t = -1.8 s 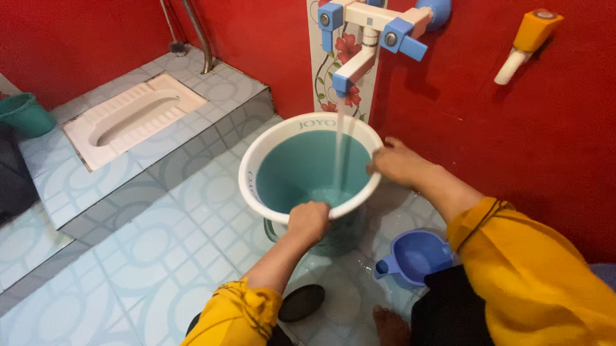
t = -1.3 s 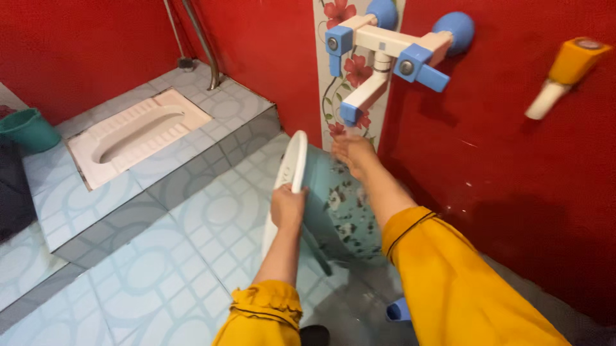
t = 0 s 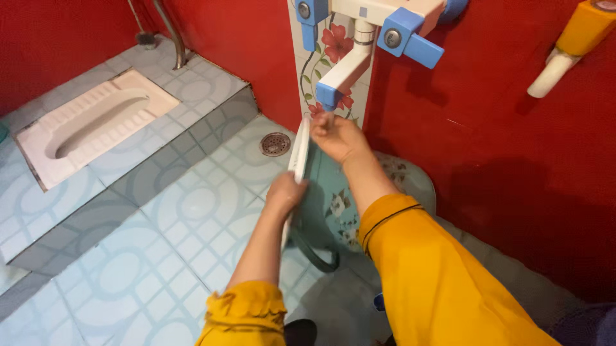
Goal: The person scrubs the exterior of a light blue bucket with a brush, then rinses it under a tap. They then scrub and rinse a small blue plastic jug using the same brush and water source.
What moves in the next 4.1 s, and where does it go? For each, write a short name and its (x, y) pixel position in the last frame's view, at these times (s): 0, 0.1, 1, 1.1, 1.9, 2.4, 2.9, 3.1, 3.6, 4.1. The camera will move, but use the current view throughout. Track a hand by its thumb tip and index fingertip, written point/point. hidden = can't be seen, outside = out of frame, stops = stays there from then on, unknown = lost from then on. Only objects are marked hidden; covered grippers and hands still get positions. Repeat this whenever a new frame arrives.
light blue floral bucket with white rim: (348, 202) (348, 203) (300, 191) (296, 190) (316, 215) (321, 206) (322, 231) (319, 209) (322, 212) (324, 221)
left hand: (309, 184)/(298, 183) (313, 203)/(301, 205) (280, 180)/(290, 182) (276, 177)/(288, 181) (304, 178)/(307, 179) (295, 199)/(300, 200) (287, 195)/(287, 191) (292, 199)/(294, 186) (284, 196)/(286, 199) (273, 181)/(280, 183)
right hand: (326, 117)/(315, 115) (324, 123)/(320, 125) (328, 138)/(321, 141) (326, 139)/(317, 140) (332, 119)/(320, 115) (333, 113)/(321, 110) (329, 108)/(320, 103) (316, 118)/(306, 120) (322, 103)/(312, 108) (305, 133)/(297, 142)

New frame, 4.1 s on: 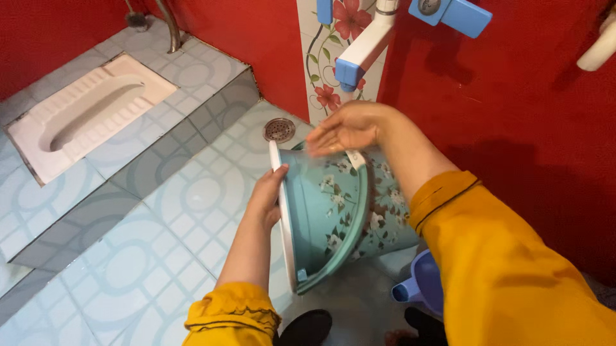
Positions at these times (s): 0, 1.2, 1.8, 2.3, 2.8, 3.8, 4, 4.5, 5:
light blue floral bucket with white rim: (342, 210) (332, 189) (293, 204) (247, 154) (235, 184) (354, 195) stops
left hand: (288, 168)/(294, 171) (330, 232)/(339, 215) (237, 233)/(178, 202) (245, 206)/(180, 164) (146, 202)/(101, 207) (320, 146)/(321, 144) (329, 118)/(348, 113) (336, 107)/(362, 102) (369, 110)/(366, 107)
right hand: (323, 116)/(314, 126) (372, 236)/(358, 227) (341, 199)/(343, 186) (360, 177)/(348, 182) (317, 157)/(315, 152) (344, 149)/(339, 154) (360, 108)/(350, 107) (333, 92)/(325, 80) (356, 125)/(347, 110)

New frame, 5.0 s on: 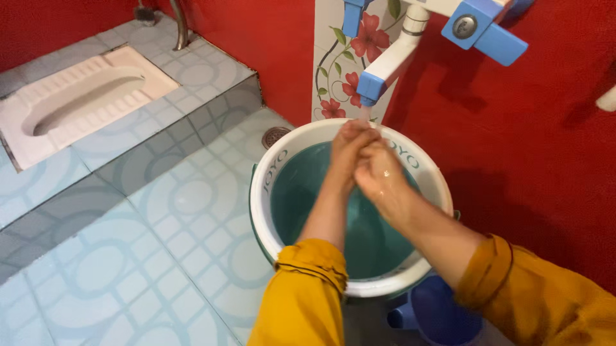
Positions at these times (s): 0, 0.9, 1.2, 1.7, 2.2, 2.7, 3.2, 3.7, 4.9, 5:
light blue floral bucket with white rim: (351, 213) (358, 250) (358, 256) (336, 267) (340, 263) (334, 256) (331, 251) (342, 261) (354, 222) (323, 228)
left hand: (373, 132)/(370, 128) (299, 294)/(291, 266) (287, 287)/(278, 251) (264, 271)/(258, 241) (257, 270)/(251, 241) (253, 270)/(248, 242) (254, 267)/(248, 250) (261, 263)/(248, 249) (279, 191)/(274, 192) (269, 184)/(262, 187)
right hand: (359, 145)/(351, 130) outside/(370, 299) outside/(355, 334) outside outside outside/(334, 341) outside/(331, 313) outside/(334, 331) (334, 228)/(331, 214) (330, 233)/(328, 217)

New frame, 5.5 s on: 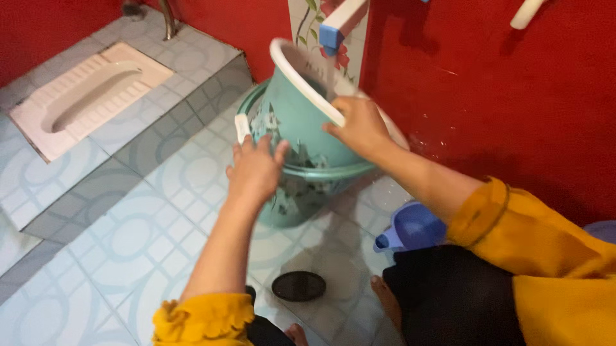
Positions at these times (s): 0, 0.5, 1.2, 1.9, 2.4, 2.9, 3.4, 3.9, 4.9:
light blue floral bucket with white rim: (313, 139) (274, 135) (336, 140) (337, 141) (330, 153) stops
small blue plastic jug: (414, 229) (414, 229) (414, 229) (432, 232) (296, 302) (232, 285) (238, 287) (274, 300) (276, 285)
black oval scrub brush: (298, 285) (298, 285) (298, 285) (298, 285) (298, 285) (298, 285) (306, 266) (283, 271) (276, 299)
left hand: (288, 146)/(274, 138) (351, 152)/(352, 124) (324, 130)/(305, 126) (303, 185)/(294, 186) (273, 267)/(250, 294) (221, 287)/(204, 287) (218, 279)/(227, 280) (255, 319)/(263, 319) (258, 283)/(262, 287)
right hand: (327, 127)/(335, 113) (366, 151)/(360, 149) (351, 157)/(356, 150) (403, 292)/(402, 291) (324, 290)/(320, 281) (260, 314)/(256, 283) (304, 287)/(302, 257) (284, 306)/(279, 270) (285, 324)/(276, 283)

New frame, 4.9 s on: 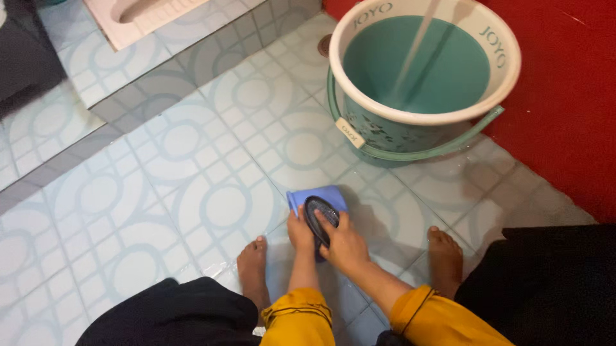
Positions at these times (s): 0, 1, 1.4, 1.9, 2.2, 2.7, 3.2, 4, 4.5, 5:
small blue plastic jug: (319, 211) (312, 225) (326, 230) (297, 173) (242, 169) (245, 128) (220, 126) (259, 132) (262, 123) (246, 119)
black oval scrub brush: (322, 220) (349, 199) (351, 182) (315, 152) (246, 109) (282, 62) (267, 80) (305, 67) (313, 39) (291, 45)
left hand: (300, 208)/(301, 213) (301, 210)/(303, 207) (320, 204)/(324, 197) (267, 155)/(287, 151) (208, 124)/(225, 124) (267, 146)/(258, 120) (259, 151)/(247, 125) (273, 163)/(266, 143) (242, 119)/(255, 115) (271, 145)/(269, 129)
right hand: (326, 244)/(324, 206) (333, 231)/(331, 195) (332, 210)/(333, 178) (298, 186)/(298, 145) (263, 150)/(238, 93) (277, 126)/(269, 74) (279, 142)/(269, 86) (297, 113)/(293, 83) (308, 62)/(302, 55) (286, 115)/(274, 69)

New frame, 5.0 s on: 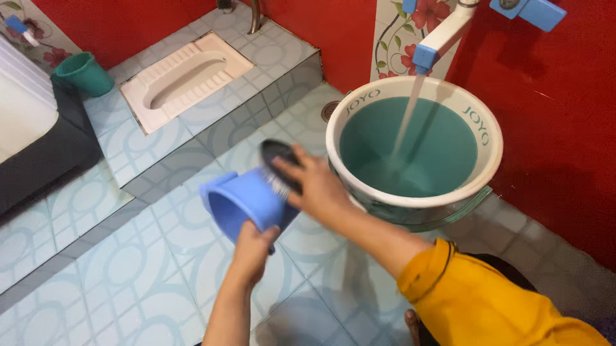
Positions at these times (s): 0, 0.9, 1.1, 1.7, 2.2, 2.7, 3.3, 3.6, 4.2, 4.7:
small blue plastic jug: (250, 205) (239, 186) (221, 196) (257, 186) (254, 186) (243, 181) (251, 191) (256, 190) (227, 185) (252, 188)
black oval scrub brush: (282, 168) (291, 150) (286, 172) (296, 209) (302, 156) (295, 160) (298, 166) (303, 155) (265, 183) (295, 161)
left hand: (273, 225)/(272, 209) (250, 219)/(240, 209) (200, 202)/(203, 193) (220, 191)/(230, 183) (209, 187)/(226, 186) (205, 187)/(226, 182) (207, 191)/(227, 191) (215, 188)/(231, 189) (262, 195)/(259, 193) (275, 220)/(276, 219)
right hand: (286, 202)/(273, 165) (295, 169)/(295, 152) (294, 185)/(291, 158) (287, 217)/(290, 206) (302, 175)/(308, 150) (302, 178)/(304, 147) (306, 183)/(304, 158) (308, 175)/(306, 149) (281, 210)/(265, 170) (296, 180)/(293, 156)

